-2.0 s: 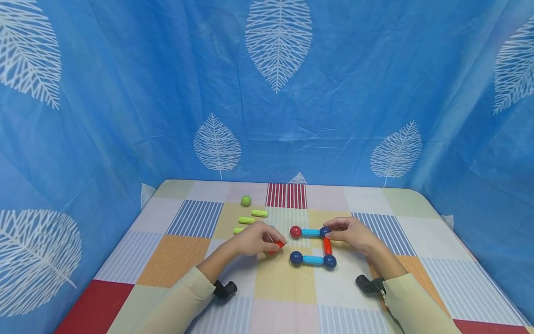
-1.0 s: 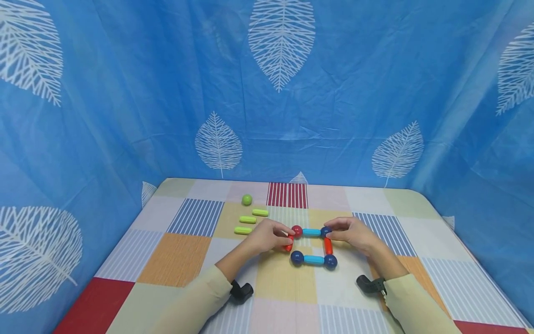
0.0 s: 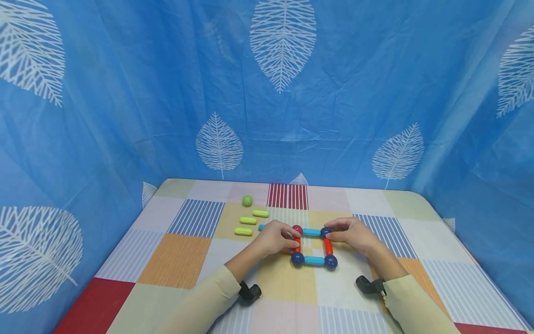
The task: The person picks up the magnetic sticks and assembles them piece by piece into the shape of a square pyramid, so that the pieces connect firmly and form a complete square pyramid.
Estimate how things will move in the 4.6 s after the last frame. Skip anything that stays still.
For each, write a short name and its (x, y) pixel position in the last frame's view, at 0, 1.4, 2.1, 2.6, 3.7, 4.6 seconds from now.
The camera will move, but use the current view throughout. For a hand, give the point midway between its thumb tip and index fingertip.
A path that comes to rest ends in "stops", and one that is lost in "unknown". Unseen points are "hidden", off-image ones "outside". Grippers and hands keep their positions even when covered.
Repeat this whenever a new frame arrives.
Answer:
lime green magnetic stick: (244, 231) (244, 231) (246, 232) (246, 232) (269, 235) (295, 243)
left hand: (301, 244) (256, 227) (250, 231) (250, 234) (273, 238) (299, 245)

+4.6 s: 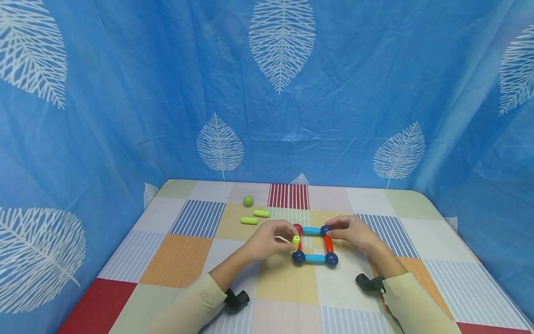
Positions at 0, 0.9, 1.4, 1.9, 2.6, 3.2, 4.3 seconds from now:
lime green magnetic stick: (295, 242) (299, 247) (299, 247) (310, 250) stops
left hand: (299, 244) (301, 247) (301, 229) (295, 236) (289, 234) (269, 225) (274, 229)
right hand: (328, 231) (327, 230) (326, 261) (332, 247) (332, 242) stops

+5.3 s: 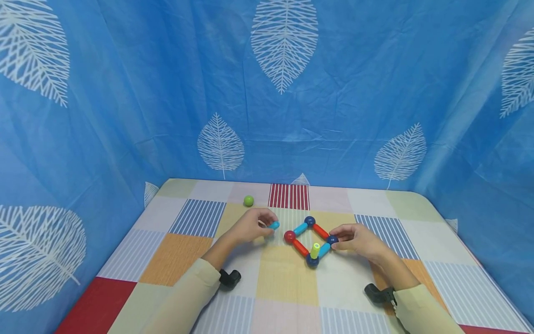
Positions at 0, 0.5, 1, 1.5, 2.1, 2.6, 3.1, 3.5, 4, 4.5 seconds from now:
red magnetic stick: (300, 248) (300, 248) (300, 248) (300, 248) (300, 248) (301, 248) (309, 255) (309, 256) (314, 251) (313, 248)
lime green magnetic stick: (315, 250) (315, 250) (315, 250) (315, 250) (315, 250) (315, 250) (329, 252) (329, 252) (329, 234) (325, 229)
light blue magnetic stick: (273, 225) (279, 223) (287, 225) (291, 226) (291, 225) (291, 227) (296, 240) (295, 239) (303, 248) (303, 248)
left hand: (278, 229) (282, 226) (291, 226) (294, 228) (296, 227) (295, 235) (295, 235) (303, 223) (291, 233) (285, 236)
right hand: (333, 242) (333, 243) (332, 242) (332, 242) (332, 242) (333, 241) (339, 242) (326, 261) (328, 247) (325, 244)

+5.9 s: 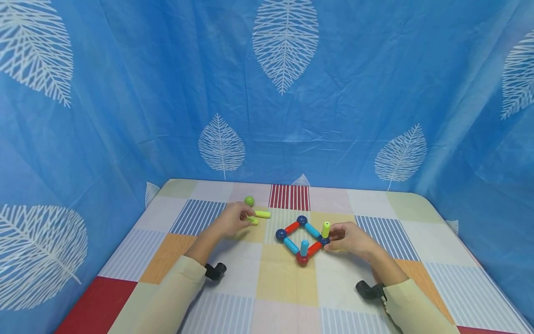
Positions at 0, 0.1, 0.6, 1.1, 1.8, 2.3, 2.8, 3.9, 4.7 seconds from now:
light blue magnetic stick: (304, 248) (304, 248) (304, 248) (304, 248) (304, 248) (304, 248) (304, 248) (304, 248) (315, 251)
lime green magnetic stick: (251, 221) (251, 221) (252, 221) (251, 221) (257, 222) (266, 223) (271, 223) (283, 225) (284, 238)
left hand: (254, 222) (254, 221) (256, 223) (256, 224) (263, 226) (270, 226) (275, 225) (287, 225) (284, 231)

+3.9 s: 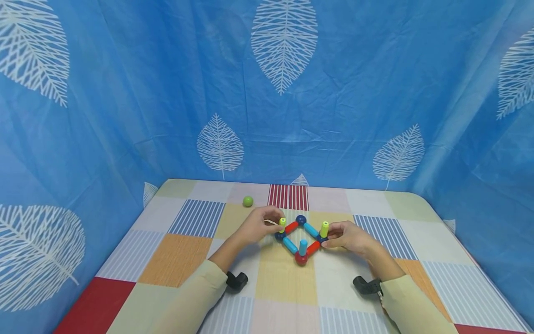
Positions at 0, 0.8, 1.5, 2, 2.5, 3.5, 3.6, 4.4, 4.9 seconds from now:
red magnetic stick: (313, 248) (318, 244) (312, 238) (305, 233) stops
lime green magnetic stick: (325, 229) (322, 225) (310, 218) (295, 213) stops
light blue magnetic stick: (303, 247) (313, 251) (318, 244) (316, 236) stops
lime green magnetic stick: (282, 225) (283, 237) (286, 245) (292, 249) stops
left hand: (285, 225) (283, 231) (287, 227) (276, 236) (276, 238) (272, 218) stops
right hand: (323, 242) (328, 241) (320, 258) (315, 247) stops

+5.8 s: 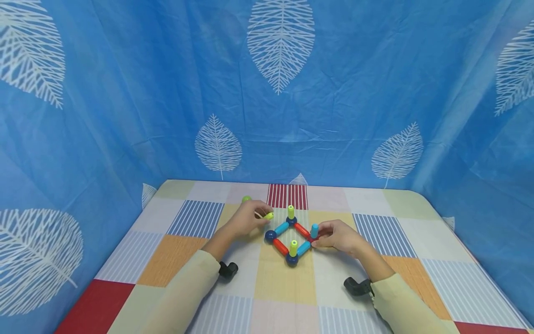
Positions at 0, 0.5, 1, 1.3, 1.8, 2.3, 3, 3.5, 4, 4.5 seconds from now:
red magnetic stick: (302, 231) (302, 231) (302, 231) (302, 231) (302, 231) (296, 226) (288, 218) stops
lime green magnetic stick: (291, 212) (291, 212) (291, 212) (291, 212) (291, 212) (284, 212) (274, 209) stops
light blue magnetic stick: (315, 231) (315, 231) (315, 231) (315, 231) (315, 231) (311, 224) (303, 211) stops
lime green magnetic stick: (293, 248) (293, 248) (293, 248) (293, 248) (294, 248) (300, 246) (304, 234) (305, 234) (298, 229) (297, 229)
lime green magnetic stick: (268, 216) (271, 216) (272, 225) (272, 228) (272, 228) (272, 232) (274, 232) (274, 232) (278, 228) (279, 227)
left hand: (273, 218) (274, 218) (275, 226) (275, 228) (273, 237) (272, 242) (274, 243) (276, 237) (282, 232) (283, 231)
right hand: (313, 243) (313, 243) (314, 242) (314, 243) (314, 241) (319, 243) (307, 248) (306, 240) (300, 232) (300, 231)

